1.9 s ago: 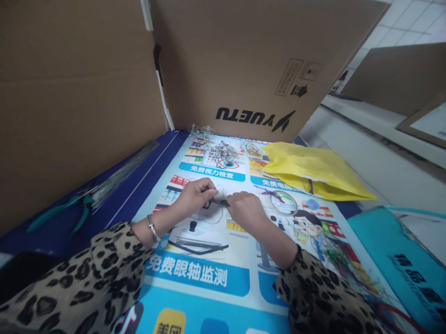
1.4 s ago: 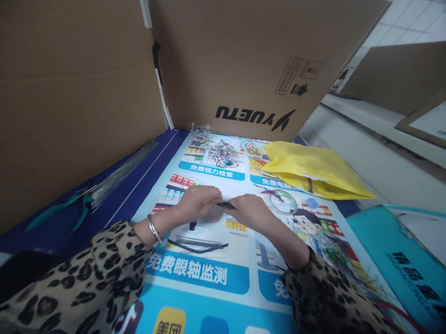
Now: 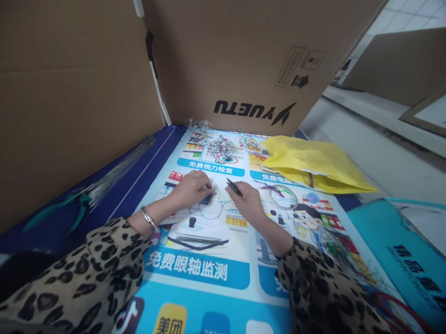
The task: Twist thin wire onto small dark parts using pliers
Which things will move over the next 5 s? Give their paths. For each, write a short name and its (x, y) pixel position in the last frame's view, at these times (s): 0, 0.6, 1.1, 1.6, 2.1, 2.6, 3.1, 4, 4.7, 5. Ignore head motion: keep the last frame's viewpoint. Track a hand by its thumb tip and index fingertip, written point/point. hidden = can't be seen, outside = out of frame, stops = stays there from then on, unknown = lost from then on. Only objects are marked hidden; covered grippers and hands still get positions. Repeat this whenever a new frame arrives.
black pliers with yellow handles: (236, 189) (227, 191) (228, 193) (231, 191) (232, 182) (235, 182) (236, 179) (235, 181) (227, 185) (227, 185)
right hand: (228, 188)/(228, 190) (223, 193)/(225, 196) (223, 193)/(225, 195) (224, 190)/(225, 194) (223, 184)/(224, 189) (224, 184)/(224, 186) (227, 180)/(224, 183) (227, 184)/(228, 181) (225, 191)/(235, 188) (225, 191)/(235, 187)

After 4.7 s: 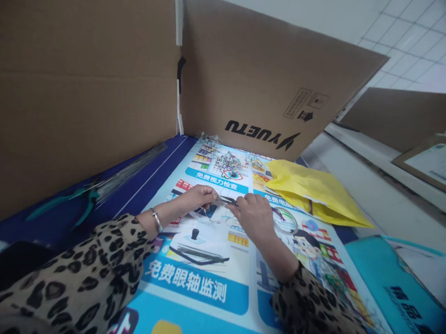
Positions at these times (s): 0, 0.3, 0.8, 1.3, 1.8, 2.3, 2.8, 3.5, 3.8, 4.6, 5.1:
left hand: (218, 197)/(217, 201) (220, 197)/(217, 202) (219, 197)/(216, 202) (219, 198)/(216, 204) (218, 199)/(216, 204) (218, 201)/(215, 205) (219, 202)/(214, 206) (218, 204)/(214, 207) (220, 205)/(213, 210) (220, 205)/(214, 210) (219, 201)/(215, 204)
right hand: (230, 207)/(239, 205) (230, 206)/(240, 204) (230, 207)/(240, 204) (228, 208)/(238, 206) (230, 205)/(239, 203) (228, 210)/(239, 206) (228, 211)/(239, 207) (228, 212)/(239, 210) (227, 214)/(238, 210) (226, 215)/(237, 212) (226, 209)/(236, 213)

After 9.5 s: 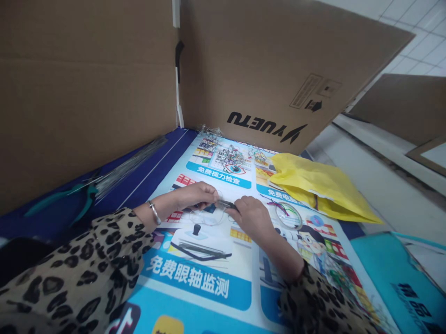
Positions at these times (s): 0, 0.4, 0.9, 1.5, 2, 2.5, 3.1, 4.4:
left hand: (219, 201)/(216, 205) (220, 202)/(216, 207) (219, 203)/(217, 209) (220, 201)/(217, 207) (222, 198)/(220, 202) (224, 199)/(222, 202) (224, 201)/(219, 206) (225, 193)/(221, 196)
right hand: (227, 210)/(237, 211) (228, 211)/(238, 210) (228, 212)/(239, 209) (227, 212)/(237, 212) (229, 207)/(237, 214) (232, 205)/(237, 220) (230, 211)/(238, 212) (231, 209)/(237, 205)

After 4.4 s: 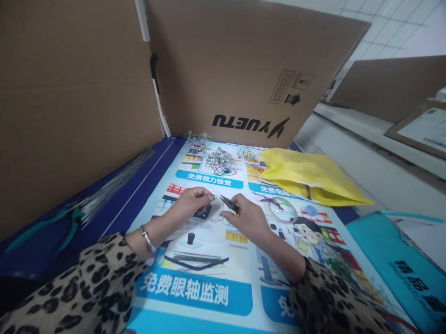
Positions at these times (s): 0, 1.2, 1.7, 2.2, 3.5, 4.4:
black pliers with yellow handles: (231, 205) (241, 197) (249, 186) hidden (230, 202) (228, 205)
left hand: (215, 197)/(211, 201) (219, 208)/(217, 214) (214, 199)/(212, 205) (212, 196)/(211, 201) (214, 201)/(212, 206) (216, 205)/(213, 210)
right hand: (224, 212)/(230, 207) (231, 200)/(229, 201) (241, 190)/(240, 190) unknown

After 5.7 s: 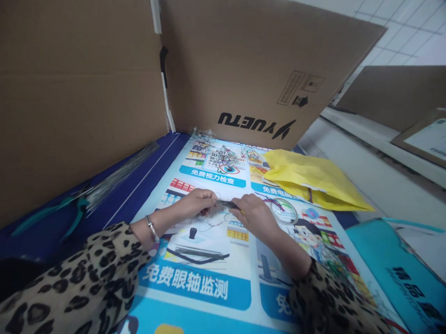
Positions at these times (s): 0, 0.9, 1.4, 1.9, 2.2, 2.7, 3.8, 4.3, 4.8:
black pliers with yellow handles: (231, 205) (230, 206) (230, 207) (230, 207) (230, 207) (229, 208) (233, 208) (233, 207) (246, 200)
right hand: (232, 210)/(233, 204) (234, 210)/(237, 203) (233, 212)/(238, 207) (232, 213)/(238, 210) (232, 212)/(239, 209) (234, 215)/(238, 209) (232, 211)/(238, 211) (233, 211)/(238, 210) (243, 203)/(244, 197)

